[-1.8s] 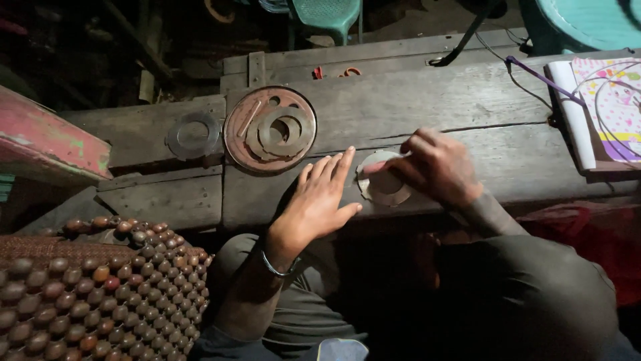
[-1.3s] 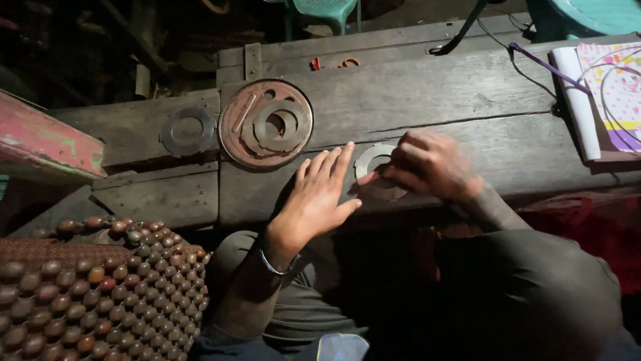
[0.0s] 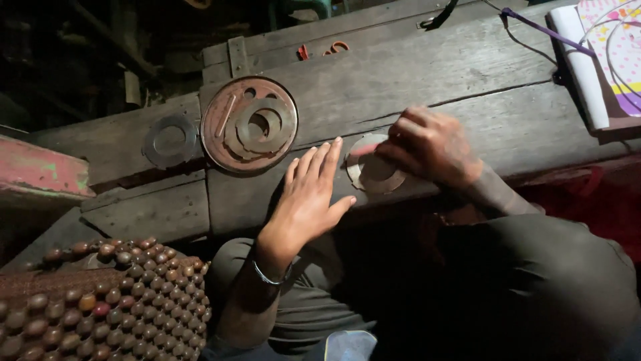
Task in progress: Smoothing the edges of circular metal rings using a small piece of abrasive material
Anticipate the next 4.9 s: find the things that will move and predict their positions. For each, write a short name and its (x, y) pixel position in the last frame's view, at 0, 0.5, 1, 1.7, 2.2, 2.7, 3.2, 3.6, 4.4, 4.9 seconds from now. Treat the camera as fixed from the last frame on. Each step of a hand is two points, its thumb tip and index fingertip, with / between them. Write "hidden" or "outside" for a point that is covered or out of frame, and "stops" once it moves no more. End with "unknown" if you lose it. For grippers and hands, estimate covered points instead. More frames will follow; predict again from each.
small pink abrasive stick: (366, 150) (362, 168) (362, 174) (365, 155) (364, 162) (362, 174) (362, 178) (362, 170) (362, 156) (362, 157)
left hand: (352, 202)/(338, 138) (352, 202)/(337, 138) (351, 203)/(337, 139) (351, 203)/(338, 140) (351, 204)/(339, 146) (351, 203)/(341, 156) stops
right hand: (382, 148)/(394, 139) (377, 161)/(391, 152) (378, 166)/(390, 156) (385, 154)/(398, 145) (382, 160)/(396, 150) (383, 167)/(395, 159) (379, 172)/(389, 165) (380, 163)/(390, 157) (379, 153)/(393, 147) (380, 154)/(392, 148)

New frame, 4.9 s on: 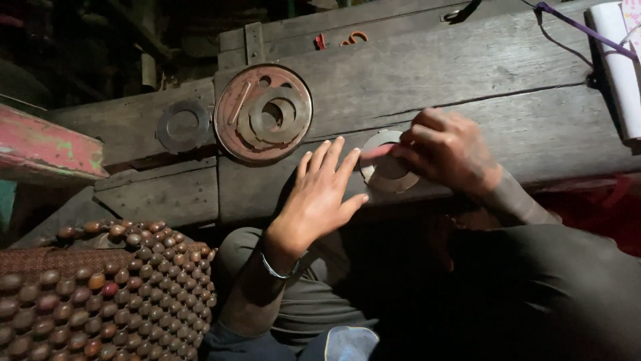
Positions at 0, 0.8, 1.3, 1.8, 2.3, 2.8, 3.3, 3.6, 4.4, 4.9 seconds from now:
small pink abrasive stick: (378, 152) (376, 170) (378, 154) (381, 150) (380, 151) (377, 158) (376, 162) (378, 153) (380, 153) (380, 159)
left hand: (363, 199)/(354, 152) (363, 200)/(356, 152) (363, 200)/(356, 152) (364, 200)/(356, 153) (364, 200)/(356, 152) (363, 200)/(356, 153) (364, 200)/(356, 152) (364, 201)/(356, 153) (364, 200)/(355, 153) (377, 229)/(373, 188)
right hand: (397, 150)/(410, 145) (392, 163)/(403, 157) (399, 151)/(412, 146) (403, 147)/(415, 145) (400, 149)/(411, 142) (401, 154)/(410, 149) (398, 156)/(409, 153) (400, 150)/(412, 145) (404, 150)/(417, 146) (401, 150)/(412, 150)

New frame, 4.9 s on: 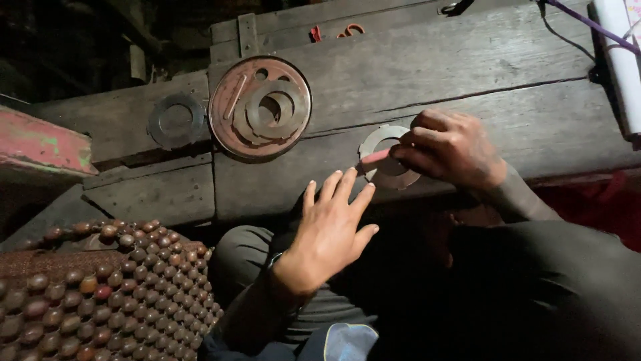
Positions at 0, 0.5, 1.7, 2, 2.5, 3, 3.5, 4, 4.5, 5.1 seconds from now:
small pink abrasive stick: (377, 156) (378, 154) (373, 160) (372, 160) (380, 137) (375, 162) (373, 157) (376, 141) (370, 160) (371, 162)
left hand: (374, 228)/(370, 186) (366, 224)/(363, 178) (367, 219)/(368, 179) stops

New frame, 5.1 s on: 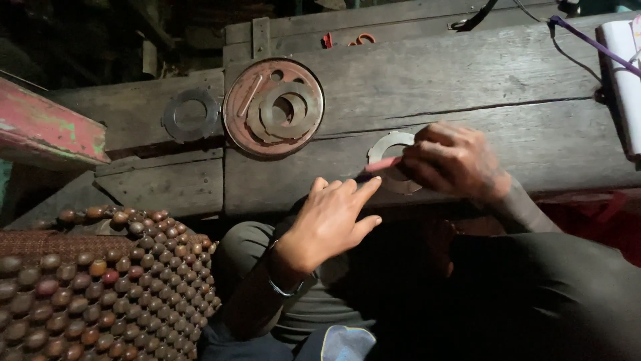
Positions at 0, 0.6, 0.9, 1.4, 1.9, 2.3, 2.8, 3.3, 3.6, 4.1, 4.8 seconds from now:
small pink abrasive stick: (384, 163) (386, 152) (385, 156) (386, 152) (387, 149) (382, 171) (387, 153) (388, 148) (389, 148) (388, 149) (384, 167)

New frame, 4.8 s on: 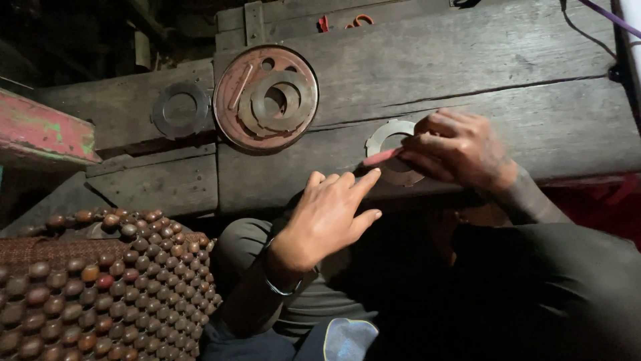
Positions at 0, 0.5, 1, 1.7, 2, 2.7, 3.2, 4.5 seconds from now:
small pink abrasive stick: (382, 156) (384, 152) (384, 143) (387, 136) (389, 131) (389, 134) (381, 157) (382, 152)
right hand: (405, 148)/(415, 147) (408, 145)/(415, 143) (412, 141)/(418, 139) (410, 136)/(418, 134) (412, 134)/(418, 132) (414, 136)/(417, 128) (405, 152)/(414, 150) (408, 147)/(416, 143)

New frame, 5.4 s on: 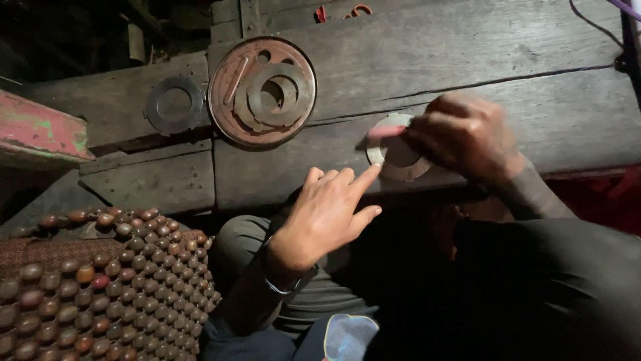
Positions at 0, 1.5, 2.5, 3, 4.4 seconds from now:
small pink abrasive stick: (387, 131) (394, 126) (386, 144) (386, 144) (429, 161)
right hand: (413, 130)/(420, 127) (415, 129)/(425, 121) (412, 139)/(425, 138) (415, 138)/(424, 136) (458, 135)/(479, 146)

